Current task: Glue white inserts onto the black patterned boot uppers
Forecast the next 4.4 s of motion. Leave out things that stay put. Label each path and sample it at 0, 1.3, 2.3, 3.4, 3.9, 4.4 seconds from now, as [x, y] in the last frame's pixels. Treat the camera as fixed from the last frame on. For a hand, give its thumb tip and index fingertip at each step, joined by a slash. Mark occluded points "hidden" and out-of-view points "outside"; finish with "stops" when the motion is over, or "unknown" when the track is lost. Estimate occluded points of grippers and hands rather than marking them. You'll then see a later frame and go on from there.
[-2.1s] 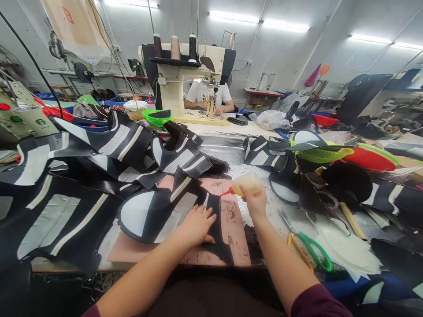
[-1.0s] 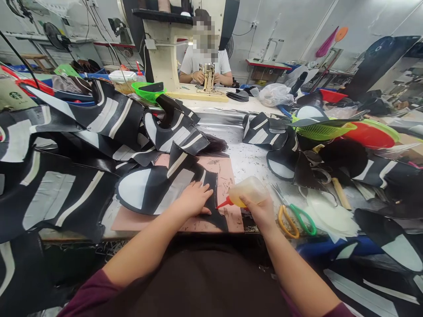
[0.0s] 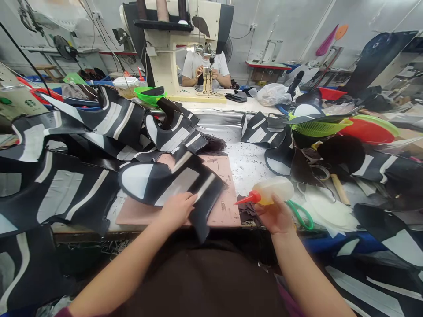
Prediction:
black boot upper with white inserts: [177, 186] [173, 198] [175, 197] [175, 194] stops
glue squeeze bottle with red nozzle: [271, 192] [230, 167] [235, 183] [243, 206] [252, 168] [254, 161]
left hand: [189, 206]/[195, 200] [203, 216]/[199, 185] [205, 214]/[200, 184] [206, 214]/[202, 185] [205, 208]/[203, 184] [187, 175]/[194, 178]
right hand: [271, 193]/[264, 188] [226, 168]/[233, 165] [228, 184]/[236, 177] [238, 209]/[242, 199] [245, 169]/[251, 157] [239, 171]/[231, 171]

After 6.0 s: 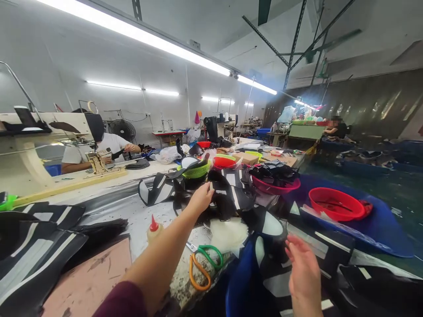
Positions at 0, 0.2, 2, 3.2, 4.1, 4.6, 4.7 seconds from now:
glue squeeze bottle with red nozzle: [155, 234] [155, 234] hidden [208, 307] [134, 292] [119, 291] [117, 290]
small thin metal pin: hidden hidden hidden [169, 255] [157, 241] hidden hidden
left hand: [213, 189]/[212, 184] [187, 260]/[197, 250] unknown
right hand: [290, 241]/[292, 239] [262, 237]/[265, 232] unknown

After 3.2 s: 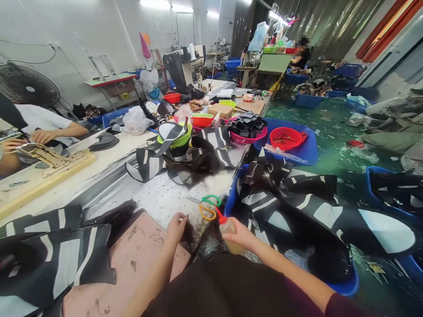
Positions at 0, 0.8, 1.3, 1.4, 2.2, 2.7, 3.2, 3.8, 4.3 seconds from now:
glue squeeze bottle with red nozzle: [231, 235] [188, 249] [182, 254] [180, 254] [193, 257] [193, 256] [188, 254] [178, 266] [177, 268]
small thin metal pin: [186, 217] [177, 215] hidden hidden hidden [176, 215] [174, 214] [172, 211] [170, 213]
left hand: [186, 217]/[187, 220] [175, 217]/[178, 216] [175, 212]/[173, 222] [173, 212]/[172, 222] [159, 201]/[160, 211] [173, 211]/[175, 221] [175, 216]/[174, 219] [172, 212]/[170, 219] [168, 215]/[167, 223]
right hand: [222, 236]/[224, 223] [184, 247]/[189, 230] [180, 249]/[187, 237] [179, 249]/[187, 236] [191, 255]/[196, 241] [189, 250]/[193, 238] [186, 250]/[191, 236] [184, 250]/[182, 243] [185, 251]/[182, 244]

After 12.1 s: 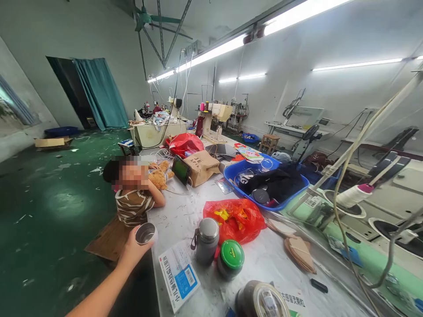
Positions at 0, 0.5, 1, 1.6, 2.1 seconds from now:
small steel cup: [146, 235] [166, 245] [182, 303] outside outside
left hand: [151, 240]/[141, 227] [170, 260]/[166, 228] outside/[194, 271] outside/[195, 311] outside

